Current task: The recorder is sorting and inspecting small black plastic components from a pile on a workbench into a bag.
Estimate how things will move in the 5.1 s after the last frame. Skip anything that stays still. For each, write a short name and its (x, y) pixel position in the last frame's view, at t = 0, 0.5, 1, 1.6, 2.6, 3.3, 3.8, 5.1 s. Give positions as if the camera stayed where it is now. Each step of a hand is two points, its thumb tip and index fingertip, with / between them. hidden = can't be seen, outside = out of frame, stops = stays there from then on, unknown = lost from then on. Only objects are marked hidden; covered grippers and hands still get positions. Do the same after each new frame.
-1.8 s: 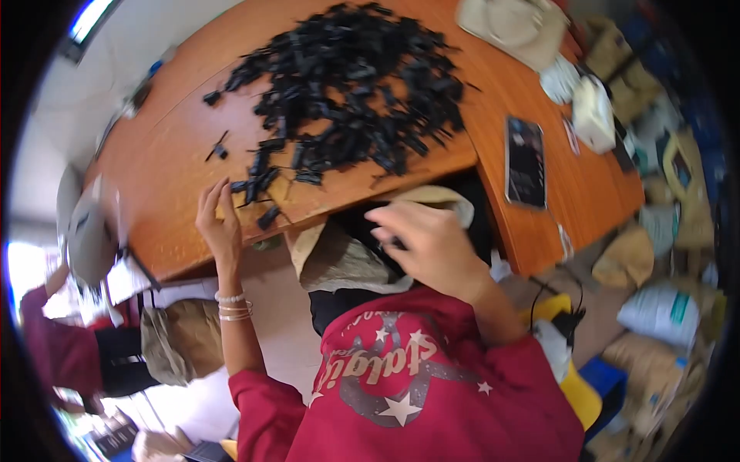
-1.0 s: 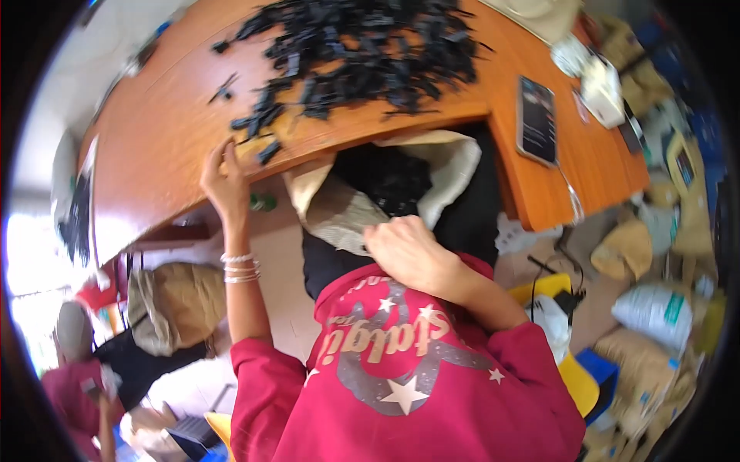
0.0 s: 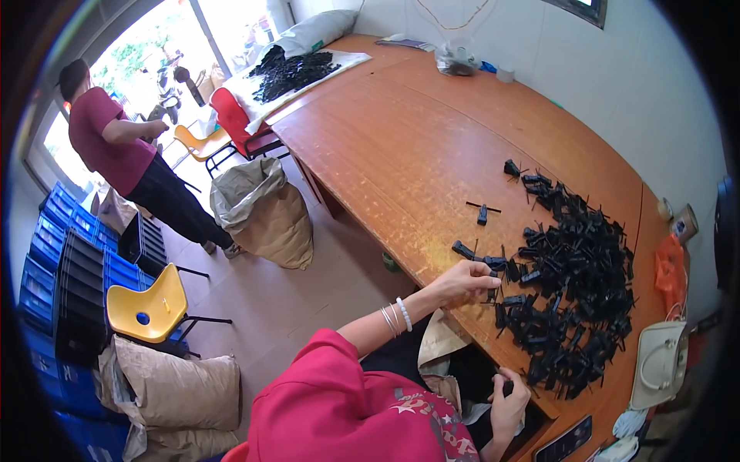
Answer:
small black plastic piece: (506, 387) (521, 388) (512, 403) (515, 408) (501, 391) (491, 401) (485, 407) (513, 410)
black plastic component: (491, 281) (500, 377) (501, 394) (500, 390) (503, 373) (501, 381) hidden hidden
black plastic component: (464, 249) (464, 249) (464, 249) (464, 249) (464, 249) (464, 249) (464, 249) (490, 411)
left hand: (494, 281)/(487, 286) (509, 374)/(501, 388) (503, 392)/(488, 400) (497, 398)/(513, 387) (495, 376)/(509, 370) (484, 387)/(505, 372) (451, 258)/(459, 240) (479, 418)/(486, 419)
right hand: (499, 377)/(503, 372) (504, 378)/(507, 375) (493, 392)/(497, 389) (508, 391)/(500, 396) (504, 391)/(496, 381) (489, 394)/(488, 386) (481, 406)/(480, 397) (494, 407)/(496, 402)

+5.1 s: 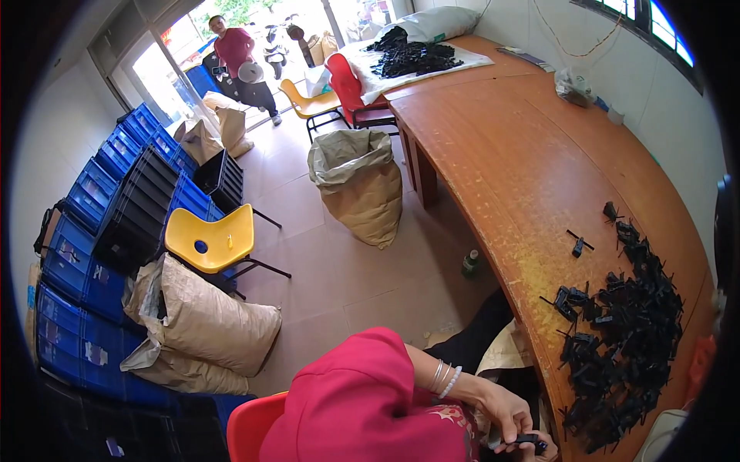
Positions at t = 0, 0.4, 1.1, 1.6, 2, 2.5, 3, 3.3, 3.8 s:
small black plastic piece: (540, 446) (538, 449) hidden hidden (535, 438) (516, 433) (514, 442) (543, 446) (515, 460)
black plastic component: (577, 247) (577, 247) (577, 247) (577, 247) (577, 247) (577, 247) (572, 250) (558, 404) (513, 444)
left hand: (515, 442)/(517, 446) (527, 442)/(515, 446) (520, 439)/(539, 430) (527, 432)/(537, 422) (520, 430)/(525, 423) (563, 314)/(567, 309) (564, 250)/(570, 241) (544, 396)/(557, 390) (505, 443)/(502, 446)
right hand: (526, 437)/(529, 433) (528, 437)/(533, 433) (548, 432)/(538, 432) (548, 426)/(536, 430) (539, 427)/(524, 435) (511, 419)/(514, 426) (512, 428)/(515, 434) (542, 431)/(545, 425) (509, 446)/(512, 441)

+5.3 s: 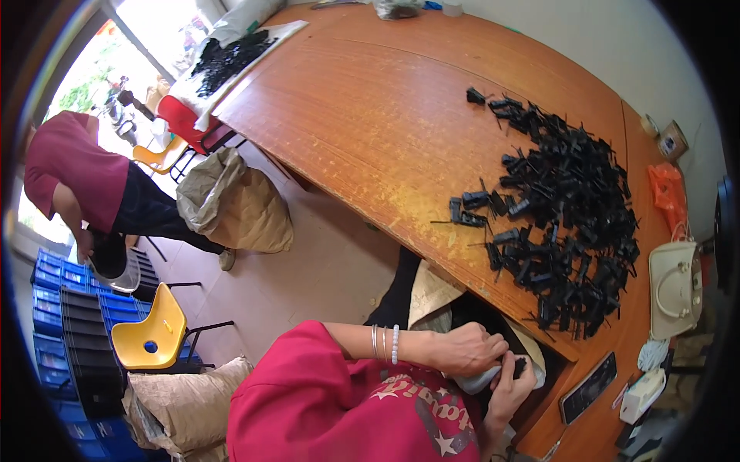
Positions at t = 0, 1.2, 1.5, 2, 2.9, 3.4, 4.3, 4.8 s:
small black plastic piece: (519, 367) (522, 354) (519, 369) (517, 370) (527, 355) (528, 352) (520, 363) (503, 364)
black plastic component: (456, 209) (507, 343) (501, 366) (505, 363) hidden hidden hidden hidden
black plastic component: (474, 219) (474, 219) (474, 219) (474, 219) (474, 219) (474, 219) (474, 219) (460, 232)
left hand: (493, 368)/(495, 353) (486, 344)/(494, 327) (492, 367)/(501, 357) (503, 358)/(500, 365) (504, 363)/(502, 346) (505, 358)/(501, 342) (481, 261)/(482, 251) (458, 238)/(459, 223)
right hand: (511, 351)/(504, 365) (506, 347)/(508, 341) (501, 367)/(498, 360) (496, 365)/(499, 358) (521, 344)/(512, 357) (523, 339)/(511, 362) (510, 346)/(501, 363) (493, 350)/(486, 359)

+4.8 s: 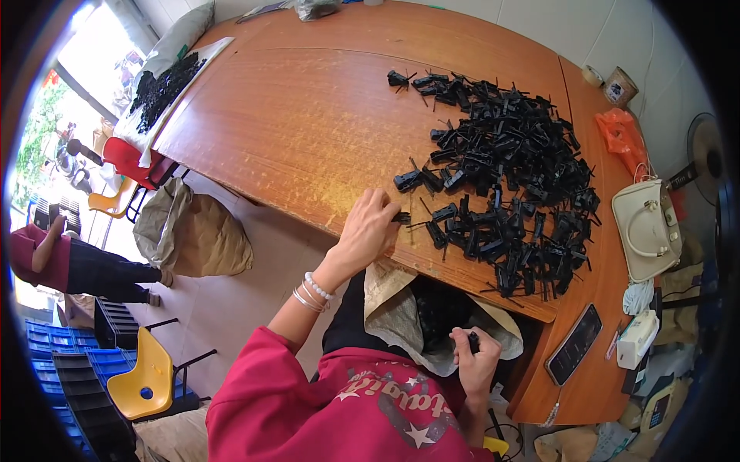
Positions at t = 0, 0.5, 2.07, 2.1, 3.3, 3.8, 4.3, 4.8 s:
small black plastic piece: (473, 341) (486, 333) (483, 351) (483, 350) (475, 336) (466, 336) (457, 336) (449, 336)
black plastic component: (400, 217) (463, 319) (469, 340) (469, 339) hidden (454, 310) (451, 313) hidden
left hand: (399, 224)/(397, 208) (448, 318)/(462, 305) (463, 335)/(467, 344) (464, 333)/(468, 343) (452, 345)/(450, 327) (442, 321)/(465, 298) (439, 328)/(459, 301) (413, 237)/(416, 226)
right hand: (459, 328)/(455, 339) (476, 326)/(468, 314) (459, 340)/(462, 333) (459, 338)/(463, 332) (461, 328)/(456, 344) (459, 330)/(453, 320) (448, 333)/(450, 317) (455, 342)/(454, 325)

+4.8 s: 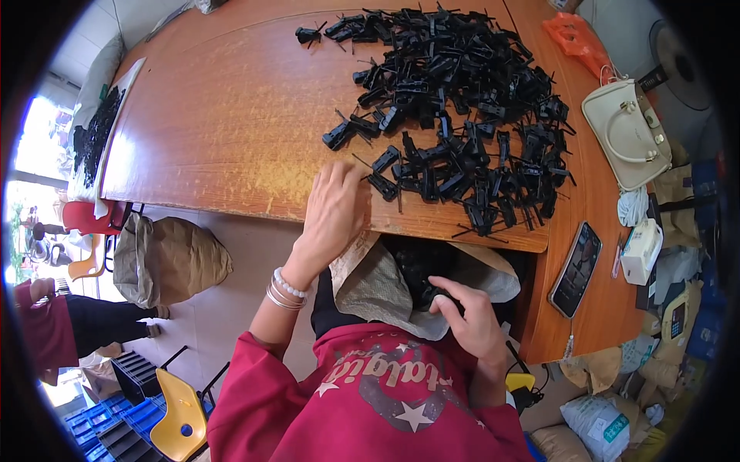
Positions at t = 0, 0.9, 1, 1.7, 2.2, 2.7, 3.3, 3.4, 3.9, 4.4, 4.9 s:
small black plastic piece: (432, 293) (457, 291) (456, 291) (464, 284) (464, 280) (451, 302) (440, 301) (450, 308) (494, 288) (474, 310) (482, 289)
black plastic component: (383, 186) (435, 291) (436, 290) (442, 278) (433, 273) (436, 282) hidden hidden hidden hidden hidden
black plastic component: (385, 159) (385, 159) (385, 159) (385, 159) (385, 159) (385, 159) (367, 166) (362, 170) (452, 296) (442, 305) (440, 285)
left hand: (365, 195)/(364, 182) (425, 305)/(436, 292) (427, 296)/(434, 292) (431, 286)/(445, 270) (428, 292)/(437, 262) (422, 301)/(435, 269) (367, 177)/(357, 162) (364, 181)/(354, 169) (435, 312)/(442, 277) (439, 303)/(444, 313) (436, 302)/(449, 267)
right hand: (441, 299)/(436, 280) (426, 304)/(428, 284) (427, 302)/(428, 282) (439, 285)/(445, 271) (450, 282)/(445, 277) (436, 305)/(432, 293) (439, 309)/(433, 295) (436, 310)/(435, 300) (465, 289)/(462, 282) (440, 309)/(442, 299) (455, 283)/(458, 285)

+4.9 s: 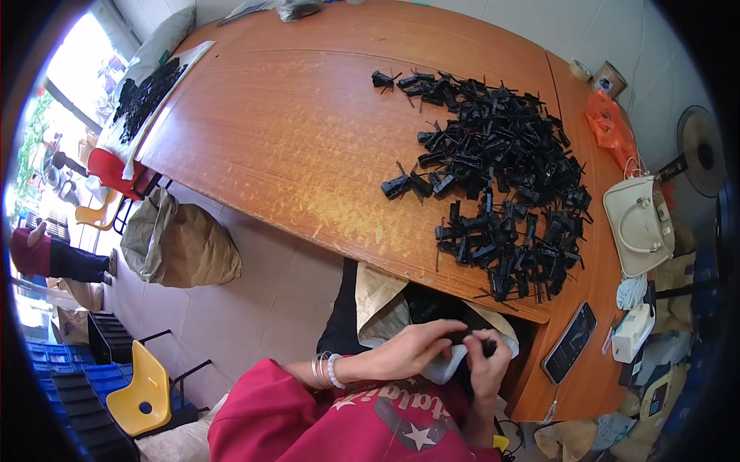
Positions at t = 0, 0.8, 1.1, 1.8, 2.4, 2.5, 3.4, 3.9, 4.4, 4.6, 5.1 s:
small black plastic piece: (488, 346) (471, 337) (470, 348) (473, 337) (471, 341) (470, 333) (471, 342) (463, 343) (465, 347) (468, 350) (474, 343)
black plastic component: (458, 336) (457, 319) (460, 327) (464, 318) hidden hidden hidden hidden hidden hidden hidden
black plastic component: hidden (449, 246) (449, 246) (449, 246) (440, 248) (438, 254) (448, 310) (445, 332) (452, 336) (456, 335) (450, 338)
left hand: (448, 350)/(465, 323) (448, 336)/(458, 320) (447, 345)/(459, 321) (450, 335)/(456, 315) (431, 253)/(430, 235) (418, 260)/(421, 246) (437, 323)/(450, 294) (434, 340)/(444, 328) (440, 343)/(450, 333) (440, 331)/(450, 332) (430, 355)/(454, 325)
right hand: (466, 338)/(468, 339) (469, 339)/(459, 327) (457, 350)/(454, 332) (459, 342)/(455, 324) (461, 343)/(457, 331) (456, 335)/(455, 322) (449, 334)/(452, 329) (445, 337)/(445, 327) (447, 339)/(449, 333) (451, 340)/(454, 331) (459, 333)/(457, 335)

